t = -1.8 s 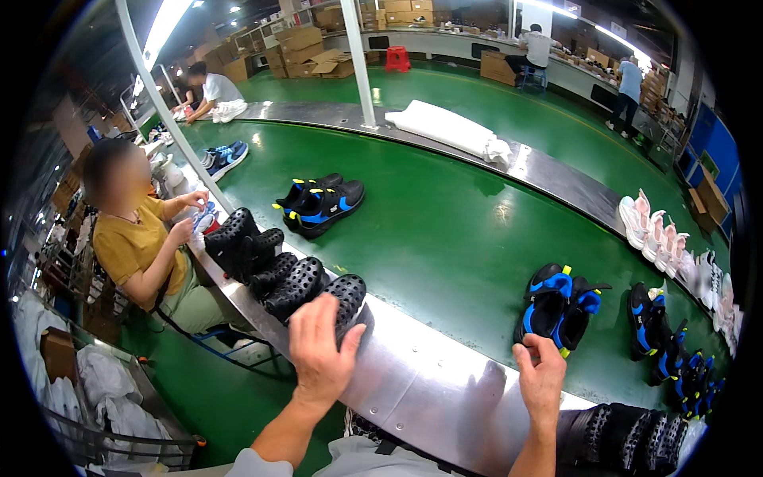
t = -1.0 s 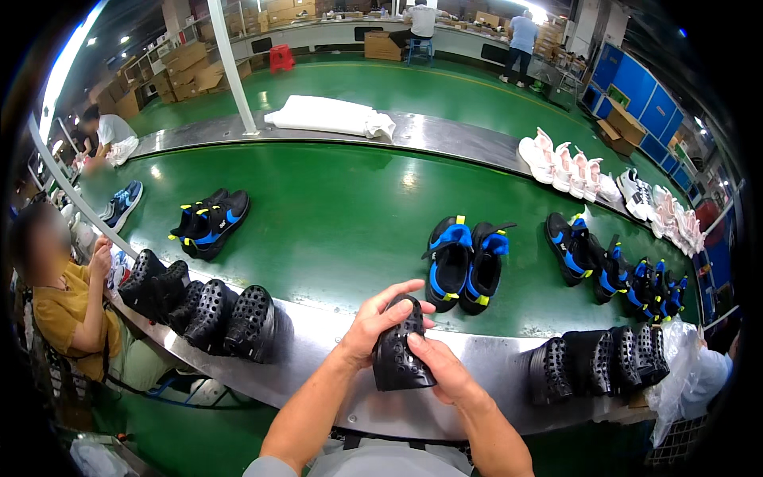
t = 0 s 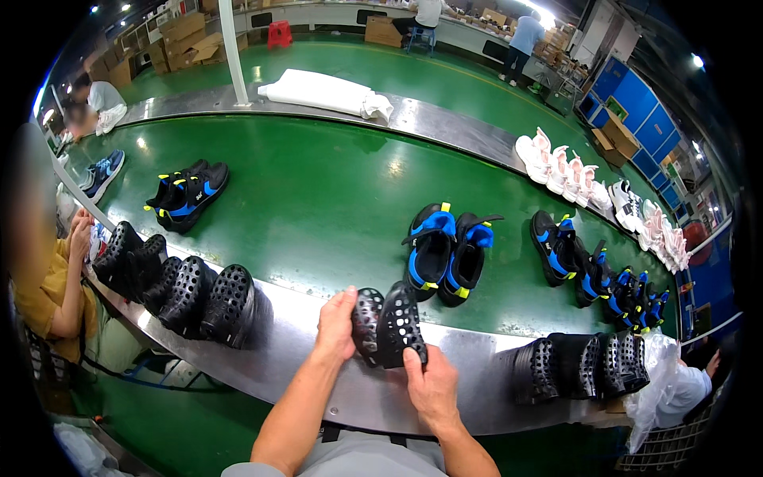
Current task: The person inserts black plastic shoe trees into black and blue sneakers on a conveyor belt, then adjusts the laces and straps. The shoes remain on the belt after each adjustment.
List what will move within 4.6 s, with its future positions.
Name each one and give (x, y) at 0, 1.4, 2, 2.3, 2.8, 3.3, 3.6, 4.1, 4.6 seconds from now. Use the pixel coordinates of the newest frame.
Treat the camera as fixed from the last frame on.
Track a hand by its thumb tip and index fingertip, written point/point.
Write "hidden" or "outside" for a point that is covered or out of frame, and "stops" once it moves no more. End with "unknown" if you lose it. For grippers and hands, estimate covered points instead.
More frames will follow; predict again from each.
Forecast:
black and blue sneaker (left foot): (429, 248) (429, 248) (429, 248) (429, 248) (408, 254) (408, 262) (408, 257) (401, 242) (384, 236)
black perforated plastic shoe tree: (402, 324) (386, 354) (401, 334) (439, 293) (421, 253) hidden hidden hidden hidden
black perforated plastic shoe tree: (370, 326) (227, 304) stops
left hand: (350, 285)/(360, 298) (343, 385)/(318, 313) (392, 340)/(374, 283) (396, 229)/(379, 212) (407, 216)/(400, 212) (412, 223)/(404, 220) (410, 222)/(404, 219) (399, 216)/(396, 211) (382, 252)/(368, 210)
right hand: (407, 353)/(417, 351) (408, 374)/(404, 374) (402, 363)/(400, 372) (445, 306)/(443, 329) (436, 254)/(441, 261) (425, 255)/(427, 259) (400, 257)/(415, 262) (405, 239)/(413, 235) (390, 245)/(406, 225)

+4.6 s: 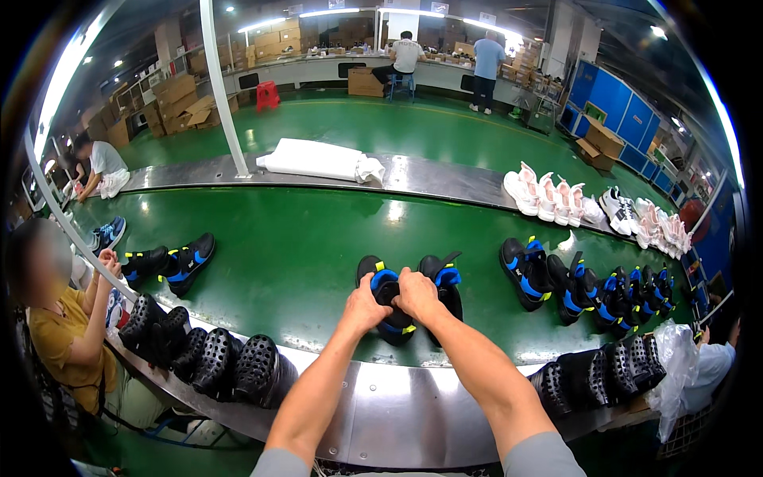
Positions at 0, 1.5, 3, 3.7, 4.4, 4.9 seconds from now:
black and blue sneaker (left foot): (386, 298) (360, 296) stops
black and blue sneaker (left foot): (525, 272) (512, 268) (439, 304) (428, 291) (407, 303) (407, 303)
black and blue sneaker (right foot): (571, 287) (571, 287) (481, 322) (473, 323) (480, 316) (480, 316)
black perforated plastic shoe tree: (552, 389) (552, 389) (552, 389) (552, 389) (552, 389) (528, 383)
left hand: (388, 310)/(370, 272) (413, 370)/(419, 363) (479, 307)/(479, 278) (450, 316)/(455, 299) (464, 369)/(469, 363) (519, 409)/(525, 363)
right hand: (394, 302)/(407, 282) (520, 286)/(530, 278) (488, 289)/(493, 290) (485, 282)/(482, 288) (550, 416)/(574, 406) (538, 420)/(559, 406)

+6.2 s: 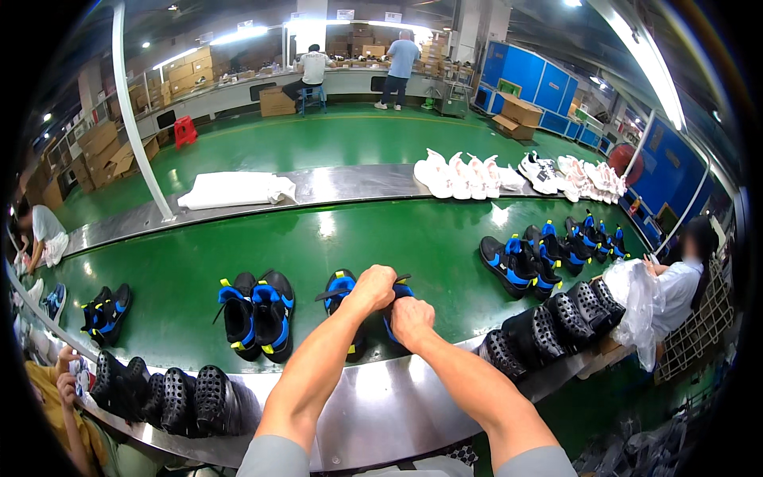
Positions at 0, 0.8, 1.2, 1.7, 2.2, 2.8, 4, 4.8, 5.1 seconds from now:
black and blue sneaker (left foot): (342, 308) (342, 308) (370, 303) (352, 319) (352, 319) (352, 319) (354, 323) (358, 315) (369, 319)
black and blue sneaker (right foot): (399, 312) (386, 306) (402, 304) (407, 298) stops
black perforated plastic shoe tree: (212, 398) (212, 398) (212, 398) (212, 398) (309, 387) (331, 387) (362, 305) hidden hidden
left hand: (385, 290)/(391, 286) (364, 324)/(346, 303) (393, 344)/(378, 332) (224, 420)/(194, 411) (320, 410)/(278, 383) (324, 377)/(297, 353) (352, 294)/(351, 289) (359, 320)/(347, 295) (361, 326)/(359, 305)
right hand: (395, 316)/(403, 316) (408, 302)/(418, 295) (409, 305)/(421, 303) (338, 359)/(343, 360) (340, 368)/(323, 385) (352, 412)/(353, 406) (360, 322)/(373, 320) (412, 332)/(415, 321) (381, 315)/(382, 282)

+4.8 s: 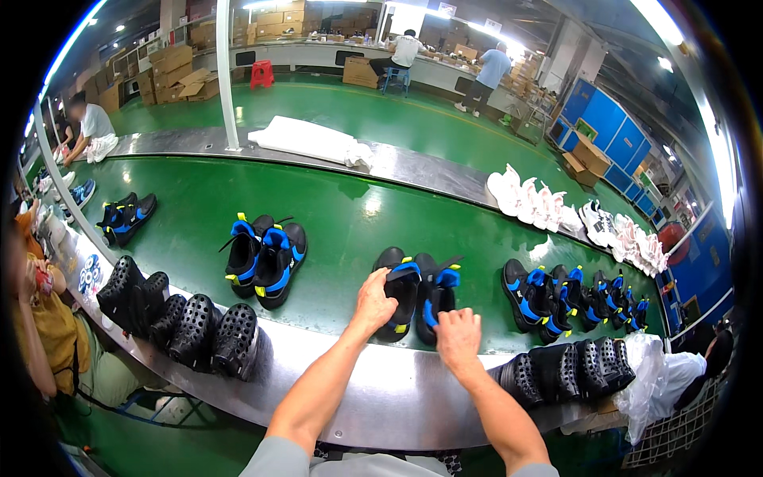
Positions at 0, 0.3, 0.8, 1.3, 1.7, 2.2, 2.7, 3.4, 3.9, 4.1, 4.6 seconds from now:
black and blue sneaker (left foot): (396, 293) (405, 300) (398, 300) (400, 301) (395, 299) (396, 300) (390, 310) (405, 352) (411, 371) (408, 374) (375, 294)
left hand: (392, 299)/(388, 272) (392, 306)/(397, 285) (388, 305)/(385, 286) (395, 294)/(398, 283) (386, 303)/(393, 301) (379, 308)/(385, 301) (362, 310)/(373, 294) (364, 344)/(392, 326) (378, 353)/(404, 343) (376, 354)/(400, 346) (352, 299)/(342, 276)
right hand: (438, 327)/(445, 318) (416, 302)/(428, 271) (400, 293)/(396, 284) (419, 287)/(423, 283) (419, 285)/(419, 284) (410, 282)/(413, 276) (418, 306)/(418, 289) (416, 346)/(418, 343) (406, 359)/(413, 358) (400, 362)/(408, 362) (440, 309)/(453, 297)

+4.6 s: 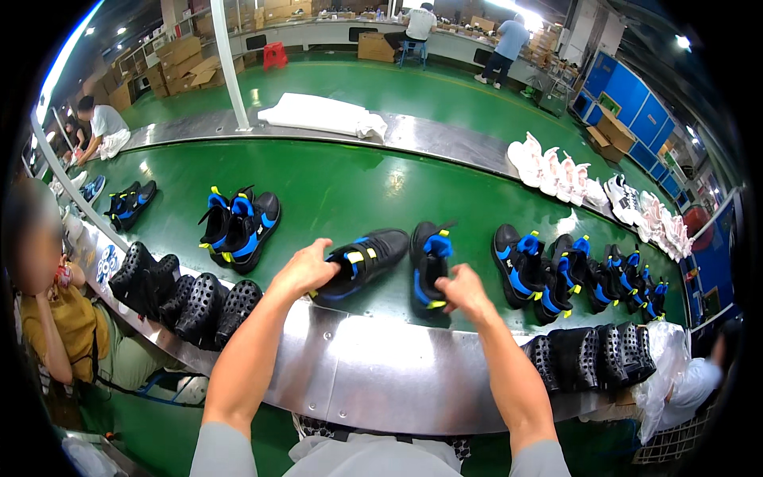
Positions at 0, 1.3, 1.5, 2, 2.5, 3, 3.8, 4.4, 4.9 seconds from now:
black and blue sneaker (right foot): (432, 270) (426, 276) (425, 277) (425, 274) (415, 273) (407, 273) (406, 272) (385, 255) (366, 259)
left hand: (339, 270)/(331, 248) (406, 285)/(408, 272) (405, 292)/(401, 289) (411, 276)/(425, 265) (405, 292)/(413, 287) (408, 298)/(396, 297) (397, 294)/(389, 291) (396, 286)/(395, 274) (415, 313)/(417, 308)
right hand: (440, 282)/(457, 269) (428, 278)/(418, 265) (418, 287)/(413, 270) (413, 289)/(429, 287) (411, 288)/(418, 295) (437, 246)/(429, 261) (408, 283)/(405, 296) (422, 300)/(427, 290) (447, 319)/(448, 318)

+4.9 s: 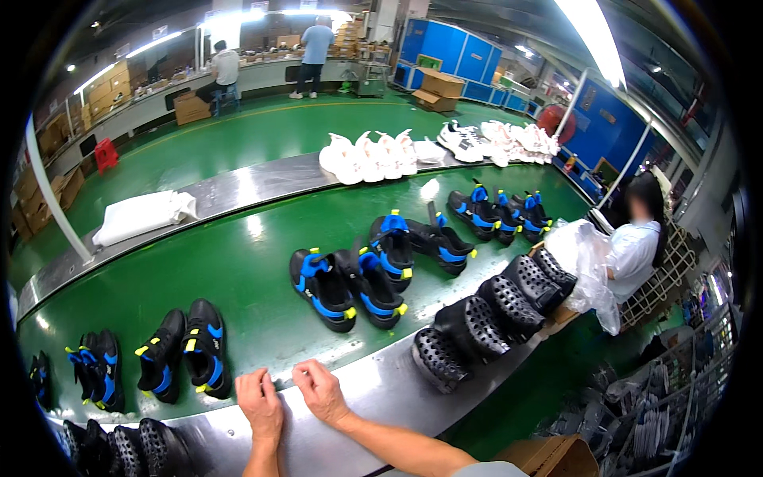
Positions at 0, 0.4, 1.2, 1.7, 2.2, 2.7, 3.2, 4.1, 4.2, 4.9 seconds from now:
black and blue sneaker (left foot): (322, 289) (322, 289) (277, 303) (263, 321) stops
black and blue sneaker (right foot): (372, 287) (372, 287) (331, 304) (301, 313) (301, 313) (301, 313) (301, 313) (302, 323) (304, 323) (304, 316)
black perforated plastic shoe tree: (440, 358) (440, 358) (440, 358) (440, 358) (440, 358) (413, 365) (348, 370) hidden hidden hidden
left hand: (266, 379)/(265, 374) (322, 324)/(317, 304) (341, 337)/(326, 325) (275, 367)/(271, 358) (283, 400)/(283, 397) (325, 412)/(311, 385) (342, 385)/(338, 369) (287, 296)/(291, 290) (286, 297)/(288, 292) (294, 301)/(283, 288)
right hand: (296, 371)/(300, 369) (301, 370)/(304, 364) (280, 381)/(284, 380) (297, 379)/(300, 375) (448, 386)/(475, 362) (432, 404)/(448, 380) (357, 412)/(373, 403) (301, 325)/(304, 324) (300, 325)/(301, 325) (304, 305)/(317, 297)

